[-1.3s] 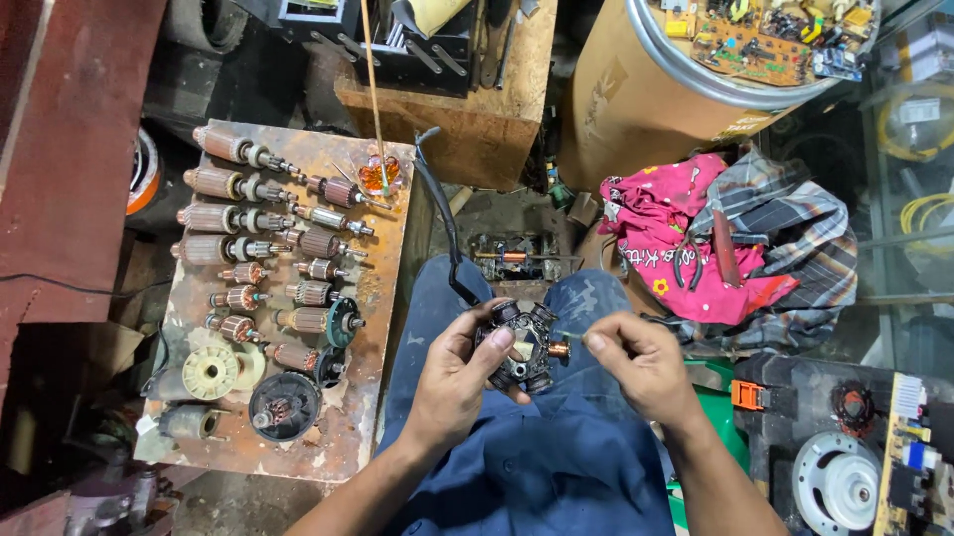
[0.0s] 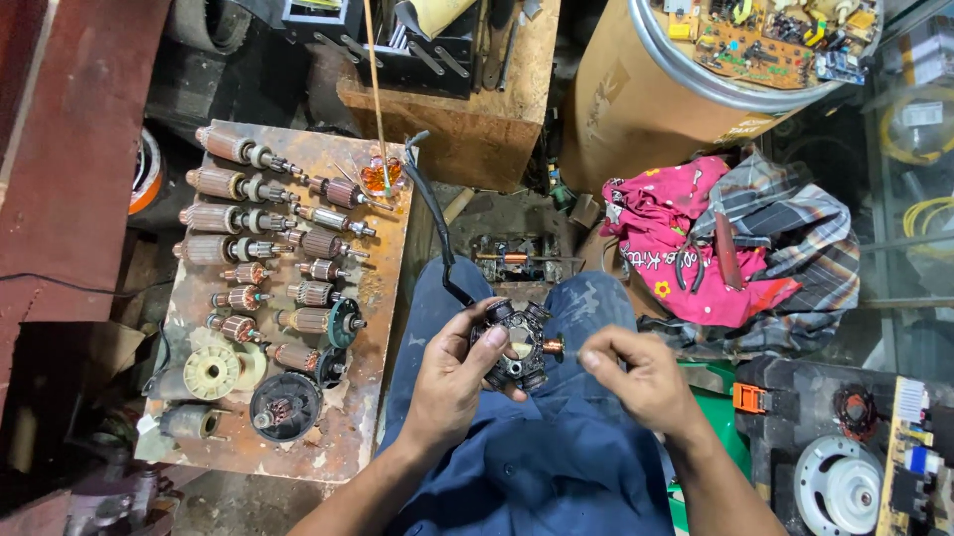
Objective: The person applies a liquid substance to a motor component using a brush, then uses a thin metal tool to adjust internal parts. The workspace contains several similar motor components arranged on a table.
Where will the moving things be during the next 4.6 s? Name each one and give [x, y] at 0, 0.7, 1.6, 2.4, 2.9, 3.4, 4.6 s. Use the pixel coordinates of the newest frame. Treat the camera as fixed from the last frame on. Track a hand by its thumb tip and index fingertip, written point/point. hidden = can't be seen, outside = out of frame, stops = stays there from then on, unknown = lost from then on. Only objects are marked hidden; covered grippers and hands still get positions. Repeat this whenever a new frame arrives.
thin metal tool: [574, 354] [567, 334] [561, 363] [568, 359] [570, 349] [557, 354] [566, 339]
right hand: [590, 361]/[586, 368] [593, 343]/[587, 347] [587, 369]/[584, 376] [586, 366]/[581, 371] [596, 353]/[588, 358] [584, 366]/[578, 370] [589, 347]/[578, 343]

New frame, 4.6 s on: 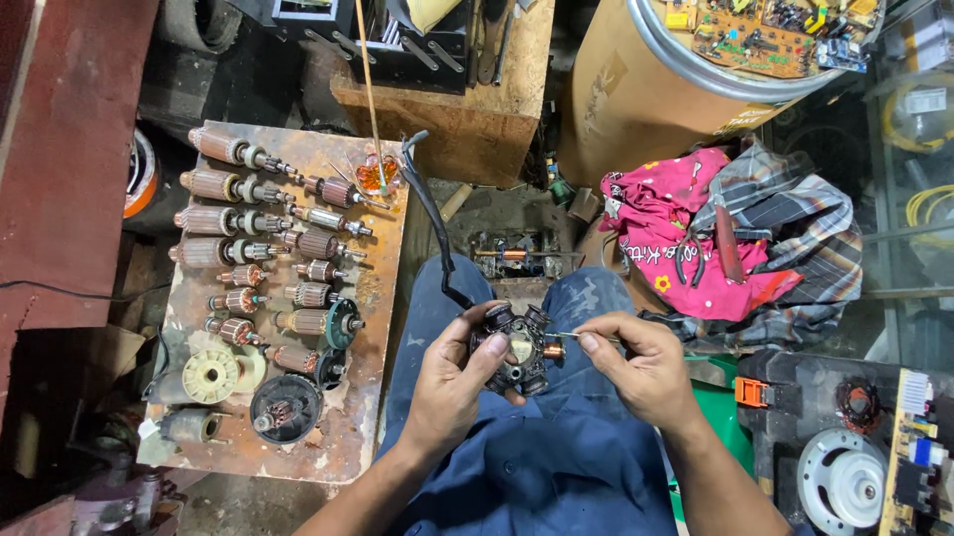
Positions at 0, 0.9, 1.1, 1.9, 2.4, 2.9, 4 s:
black motor stator with copper coil and cable: [517, 347] [508, 336] [513, 342] [509, 338] [505, 333] [509, 342] [499, 338]
thin metal tool: [565, 335] [554, 349] [558, 330] [556, 339] [553, 342] [555, 337] [540, 322]
left hand: [499, 343]/[506, 306] [486, 333]/[491, 295] [491, 340]/[497, 302] [493, 344]/[493, 299] [477, 328]/[487, 294] [493, 346]/[495, 300] [470, 325]/[489, 300]
right hand: [588, 343]/[577, 339] [582, 358]/[572, 356] [587, 340]/[576, 338] [582, 347]/[574, 346] [572, 350]/[567, 350] [582, 345]/[576, 346] [567, 330]/[561, 330]

